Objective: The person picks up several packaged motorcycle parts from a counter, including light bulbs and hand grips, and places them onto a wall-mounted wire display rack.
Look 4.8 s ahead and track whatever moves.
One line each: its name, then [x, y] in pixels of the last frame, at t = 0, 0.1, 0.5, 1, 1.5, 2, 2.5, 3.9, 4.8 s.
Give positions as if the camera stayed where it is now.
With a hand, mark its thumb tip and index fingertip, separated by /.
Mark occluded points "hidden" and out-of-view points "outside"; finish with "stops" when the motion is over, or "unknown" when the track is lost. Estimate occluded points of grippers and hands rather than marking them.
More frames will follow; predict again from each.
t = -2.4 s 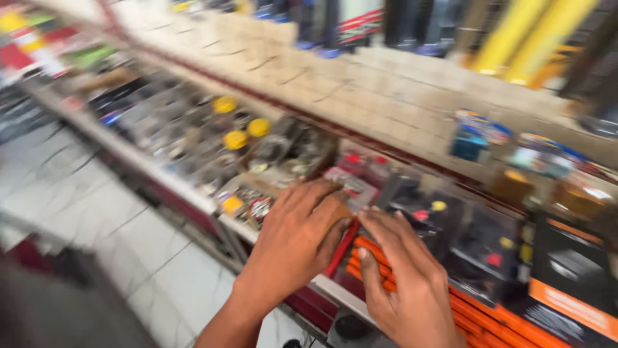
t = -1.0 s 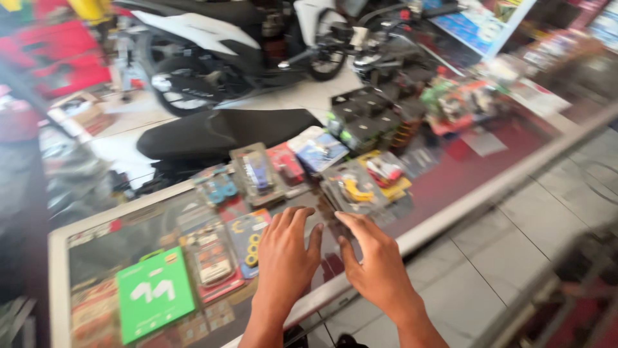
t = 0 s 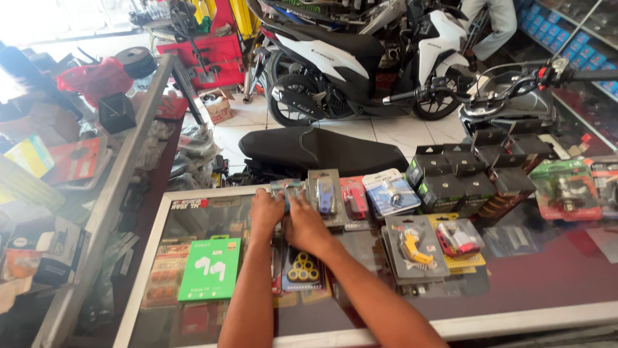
packet of light blue metal parts: [288, 191] [286, 190] [285, 194] [274, 185] [310, 209] [372, 254] [466, 329] hidden hidden
left hand: [282, 192]/[266, 197] [282, 192]/[269, 197] [278, 190]/[270, 192] [265, 179]/[261, 178] [297, 211]/[293, 217] [348, 254]/[347, 261] [438, 313]/[436, 297] unknown
right hand: [288, 222]/[287, 192] [287, 223]/[288, 195] [284, 220]/[284, 196] [289, 209]/[284, 191] [319, 214]/[319, 200] [381, 261]/[384, 247] [477, 343]/[485, 326] unknown

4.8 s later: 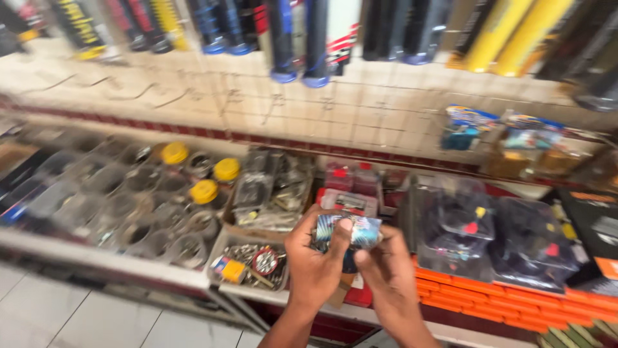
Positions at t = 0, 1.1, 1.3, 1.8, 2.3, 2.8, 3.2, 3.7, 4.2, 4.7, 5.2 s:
packet of light blue metal parts: [348, 240] [558, 136] [557, 136] [549, 143] [527, 146] [515, 151] [523, 155] [514, 144] [514, 144] hidden hidden
left hand: [349, 219]/[345, 221] [578, 96]/[569, 90] [576, 97]/[569, 99] [565, 104]/[562, 101] [535, 126]/[533, 104] [535, 131]/[525, 113] [531, 129]/[533, 116] [457, 158]/[478, 124] [257, 280]/[249, 244] outside unknown
right hand: [359, 253]/[363, 230] [591, 103]/[582, 110] [590, 104]/[582, 112] [581, 111]/[572, 118] [550, 128]/[550, 127] [542, 133]/[544, 121] [540, 136]/[553, 114] [569, 193]/[569, 149] outside/[296, 289] outside outside

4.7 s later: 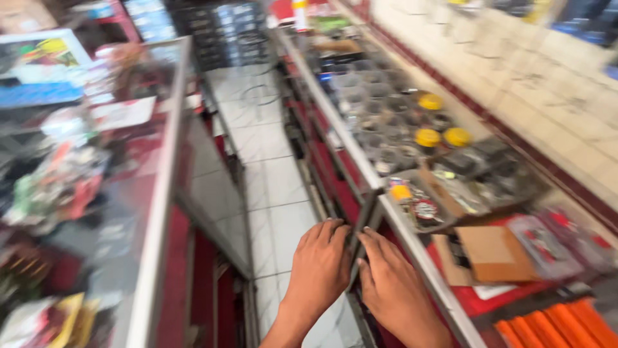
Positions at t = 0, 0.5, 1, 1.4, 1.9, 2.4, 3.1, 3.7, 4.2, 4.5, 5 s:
grey blister pack with dark blue part: hidden outside outside outside outside outside outside outside outside [157, 337] [230, 256]
left hand: [345, 251]/[346, 229] [192, 316]/[183, 296] outside outside outside outside outside outside outside [132, 316]/[134, 315] [217, 232]/[219, 231]
right hand: [363, 262]/[364, 233] [214, 317]/[207, 289] outside outside outside outside outside outside outside/[117, 336] [163, 346]/[160, 307] [242, 237]/[243, 224]

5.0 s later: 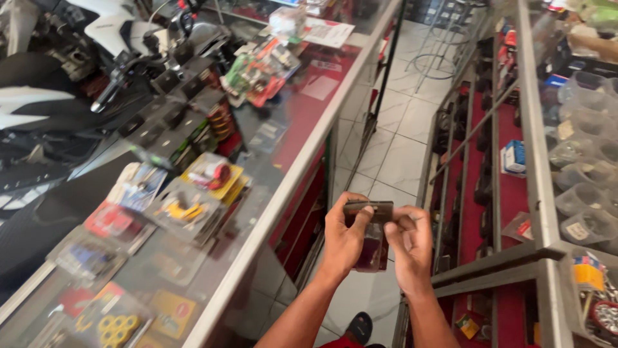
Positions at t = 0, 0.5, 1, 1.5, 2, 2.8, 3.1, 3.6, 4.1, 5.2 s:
grey blister pack with dark blue part: [368, 236] [463, 217] [589, 240] outside outside hidden hidden hidden hidden outside
left hand: [369, 207]/[370, 207] [460, 197]/[458, 190] [592, 221]/[595, 214] outside outside unknown
right hand: [388, 225]/[394, 212] [466, 204]/[464, 202] [589, 234]/[585, 232] outside outside unknown

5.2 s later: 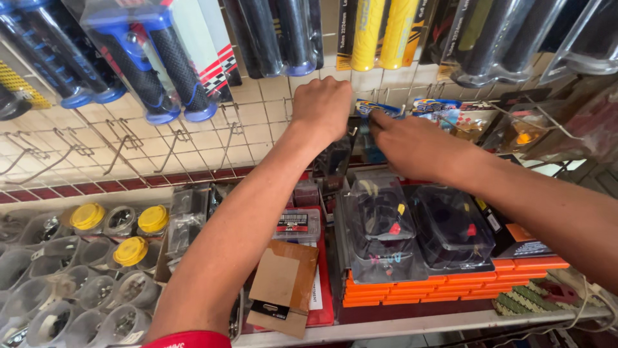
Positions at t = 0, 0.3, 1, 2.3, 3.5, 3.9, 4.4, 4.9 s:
grey blister pack with dark blue part: [337, 153] [326, 149] [328, 133] [290, 152] hidden hidden hidden hidden
left hand: [334, 120]/[338, 101] [331, 103]/[336, 99] [317, 103]/[324, 100] [274, 124]/[277, 106] unknown
right hand: [393, 149]/[382, 133] [395, 153]/[385, 134] [369, 144]/[374, 126] [326, 145]/[326, 126] unknown

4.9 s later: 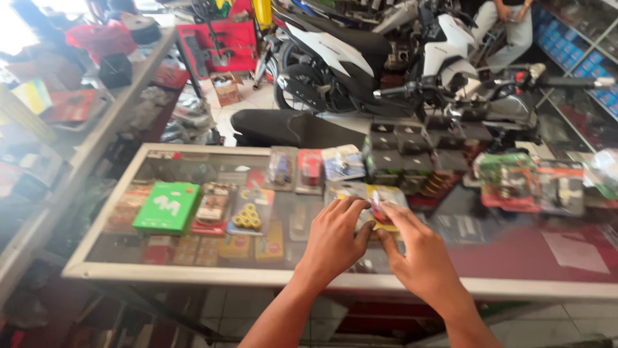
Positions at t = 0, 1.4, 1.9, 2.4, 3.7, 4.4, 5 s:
grey blister pack with dark blue part: [282, 167] [273, 166] [270, 159] [272, 149] outside outside hidden
left hand: [371, 225]/[367, 207] [270, 168]/[263, 162] [266, 163]/[268, 156] [255, 159]/[264, 145] outside outside unknown
right hand: [381, 233]/[384, 205] [259, 190]/[267, 165] [255, 189]/[260, 170] [272, 157]/[292, 136] outside outside unknown

